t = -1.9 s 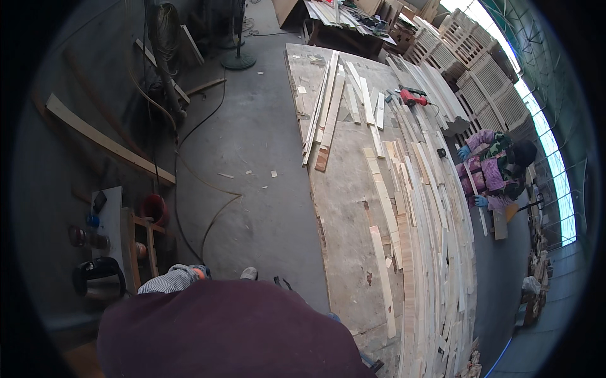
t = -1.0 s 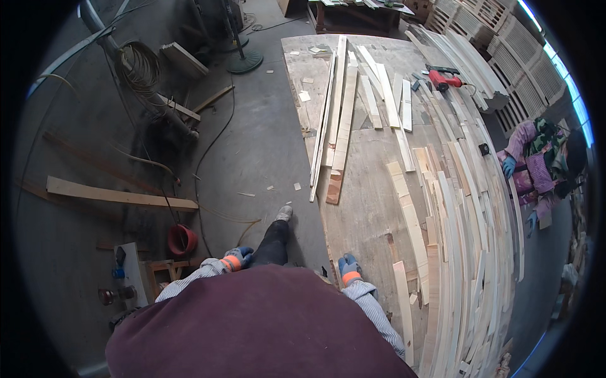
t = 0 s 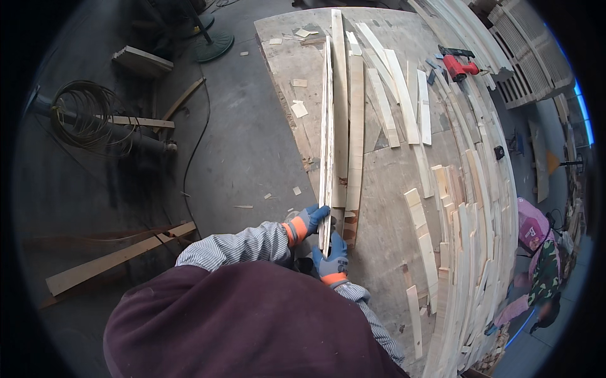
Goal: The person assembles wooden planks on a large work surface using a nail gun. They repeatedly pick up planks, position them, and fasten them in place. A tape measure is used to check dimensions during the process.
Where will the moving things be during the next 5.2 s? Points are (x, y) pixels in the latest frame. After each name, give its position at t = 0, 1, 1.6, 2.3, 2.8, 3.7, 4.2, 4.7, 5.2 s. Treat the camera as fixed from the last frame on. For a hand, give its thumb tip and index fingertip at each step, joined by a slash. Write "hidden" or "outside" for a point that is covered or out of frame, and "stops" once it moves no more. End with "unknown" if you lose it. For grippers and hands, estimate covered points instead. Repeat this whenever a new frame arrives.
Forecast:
long wooden plank with brown grain patches: (324, 146) (320, 170) (296, 154) (300, 149) (322, 173) (318, 177) (310, 171) (316, 148) (313, 143)
long pale plank with a dark knot: (340, 104) (340, 104) (340, 104) (338, 120) (346, 163) (360, 148) (360, 131) (362, 143) (365, 160)
long pale plank with segmented veneer: (329, 146) (329, 176) (304, 157) (307, 148) (332, 182) (348, 159) (352, 140) (354, 155) (360, 181)
left hand: (327, 208)/(332, 214) (329, 235)/(335, 243) (301, 230)/(295, 225) (310, 233)/(305, 226) (331, 252)/(323, 242) (323, 254)/(326, 251) (320, 248)/(321, 243) (320, 220)/(317, 219) (321, 204)/(319, 208)
right hand: (314, 247)/(331, 230) (328, 263)/(343, 243) (332, 220)/(349, 206) (327, 223)/(327, 212) (326, 268)/(323, 257) (343, 241)/(342, 236) (347, 228)/(355, 222) (348, 248)/(362, 234) (360, 252)/(345, 249)

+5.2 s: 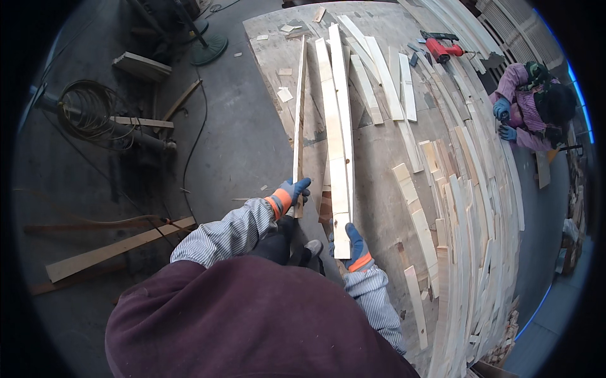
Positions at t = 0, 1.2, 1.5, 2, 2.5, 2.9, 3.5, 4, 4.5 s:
long wooden plank with brown grain patches: (299, 125) (296, 129) (310, 151) (324, 169) (332, 188) (340, 200) (352, 193) (349, 177) (349, 191)
long pale plank with a dark knot: (346, 132) (360, 107) (352, 140) (347, 163) (354, 180) (351, 191) (366, 193) (360, 179) (358, 192)
long pale plank with segmented veneer: (333, 140) (330, 112) stops
left hand: (308, 180)/(308, 186) (293, 171)/(307, 182) (323, 201)/(332, 210) (337, 236)/(328, 229) (335, 175)/(335, 177) (358, 184)/(347, 187) (352, 177)/(347, 179) (355, 197)/(349, 201) (354, 211)/(344, 219)
right hand: (349, 226)/(334, 224) (375, 191)/(376, 193) (365, 224)/(344, 226) (334, 263)/(330, 254) (351, 288)/(346, 282) (371, 293)/(349, 285) (393, 297)/(365, 281) (372, 308)/(363, 293) (365, 321)/(356, 311)

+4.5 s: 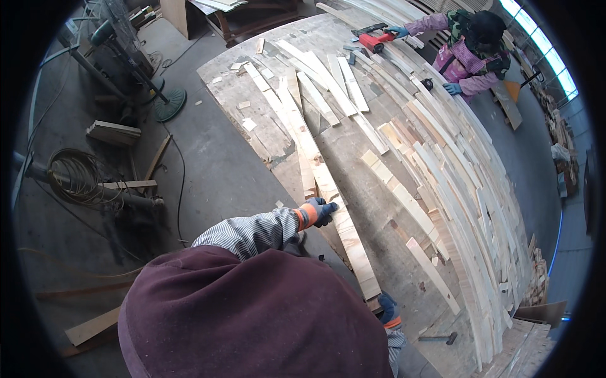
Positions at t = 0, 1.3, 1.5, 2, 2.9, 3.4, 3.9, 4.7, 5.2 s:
long wooden plank with brown grain patches: (326, 187) (347, 221) (358, 241) (368, 277) (373, 303) (379, 306) (381, 282) (311, 209) (293, 159)
long pale plank with a dark knot: (331, 182) (360, 222) (372, 238) (379, 276) (383, 299) (387, 301) (388, 279) (317, 205) (298, 156)
left hand: (337, 203)/(330, 214) (323, 148)/(327, 157) (332, 151)/(326, 162) (344, 181)/(342, 187) (354, 294)/(390, 282) (367, 294)/(392, 286) (376, 280)/(400, 280) (331, 221)/(337, 218) (307, 170)/(314, 169)
right hand: (383, 298)/(372, 293) (395, 319)/(420, 305) (398, 329)/(426, 322) (398, 357)/(417, 351) outside/(412, 376) outside/(417, 376) (406, 374)/(423, 367) (411, 333)/(426, 327) (326, 202)/(344, 192)

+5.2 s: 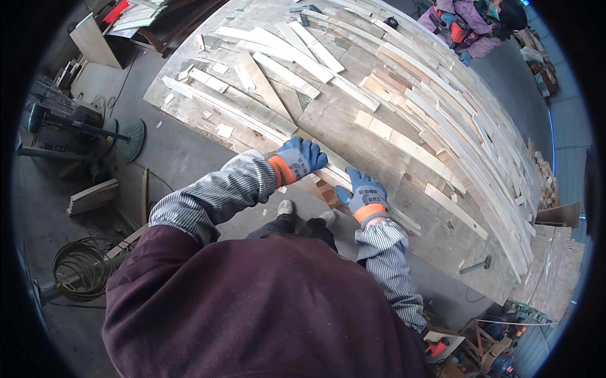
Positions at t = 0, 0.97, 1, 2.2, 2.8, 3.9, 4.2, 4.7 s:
long wooden plank with brown grain patches: (289, 154) (301, 113) (302, 113) (301, 121) (296, 120) (289, 126) (291, 124) (297, 117)
long pale plank with a dark knot: (293, 148) (306, 109) (306, 108) (305, 117) (300, 116) (294, 115) (294, 116) (300, 113)
black tape measure: (391, 23) (391, 23) (391, 23) (391, 23) (391, 23) (391, 27) (395, 38) (346, 135)
left hand: (307, 159)/(315, 155) (321, 123)/(323, 111) (323, 120)/(326, 108) (310, 121)/(310, 113) (309, 122)/(311, 115) (308, 121)/(309, 118) (310, 122)/(310, 119) (313, 124)/(320, 114)
right hand: (341, 186)/(354, 168) (354, 157)/(363, 145) (353, 156)/(363, 145) (340, 143)/(352, 125) (327, 139)/(337, 131) (392, 26)/(403, 26) (403, 37)/(401, 38) (368, 138)/(352, 131)

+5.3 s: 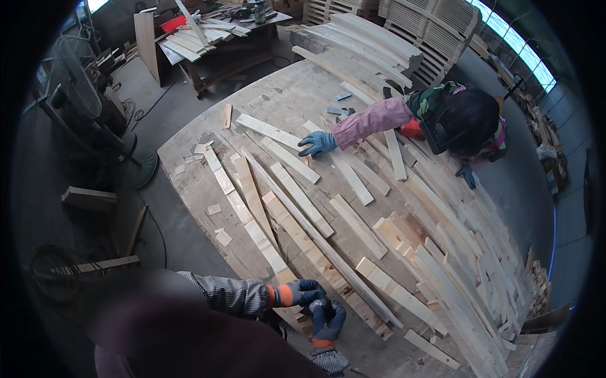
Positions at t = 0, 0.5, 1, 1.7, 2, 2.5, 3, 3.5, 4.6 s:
black tape measure: (325, 309) (318, 313) (311, 308) (316, 301) (337, 313) (352, 351) (350, 376) (328, 368) (293, 347)
left hand: (322, 295)/(324, 293) (323, 305)/(322, 301) (308, 300)/(308, 305) (306, 315)/(323, 297) (322, 316)/(338, 287) (330, 340)/(346, 316) (331, 374)/(352, 365) (323, 363)/(330, 357) (303, 263)/(316, 257)
right hand: (322, 308)/(333, 302) (298, 317)/(331, 299) (299, 320)/(316, 301) (315, 303)/(310, 289) (351, 309)/(335, 291) (369, 343)/(355, 320) (328, 354)/(357, 343) (307, 364)/(328, 348) (295, 340)/(293, 335)

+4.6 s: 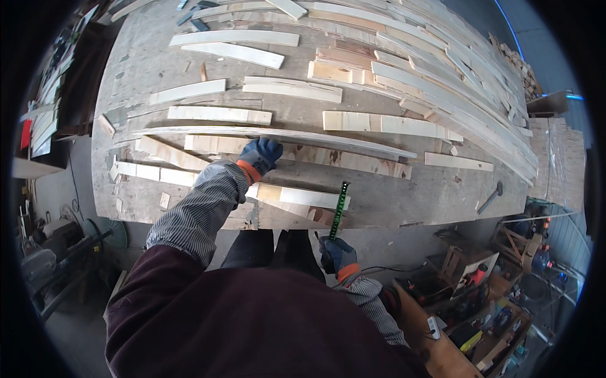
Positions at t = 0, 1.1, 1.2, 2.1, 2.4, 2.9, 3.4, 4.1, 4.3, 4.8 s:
long wooden plank with brown grain patches: (289, 153) (270, 143) (269, 144) (269, 145) (270, 144) (254, 146) (264, 150) (271, 147) (271, 147) (311, 141)
long pale plank with a dark knot: (279, 134) (271, 137) (271, 138) (270, 139) (271, 139) (253, 140) (264, 143) (272, 142) (273, 142) (314, 136)
black tape measure: (329, 257) (309, 215) (308, 213) (304, 216) (304, 216) (308, 175) (259, 77) (185, 59) stops
left hand: (274, 164)/(279, 149) (286, 151)/(285, 138) (286, 152)/(286, 138) (288, 152)/(287, 139) (289, 151)/(287, 140) (292, 148)/(289, 143) (294, 147)/(291, 142) (290, 153)/(288, 147) (286, 154)/(285, 145) (285, 148)/(289, 131)
right hand: (328, 242)/(322, 238) (307, 201)/(303, 202) (306, 198)/(301, 200) (303, 201)/(299, 202) (303, 202)/(298, 203) (322, 152)/(314, 149) (269, 61)/(268, 70) (306, 132)/(311, 116) (319, 160)/(323, 141) (353, 215)/(369, 204)

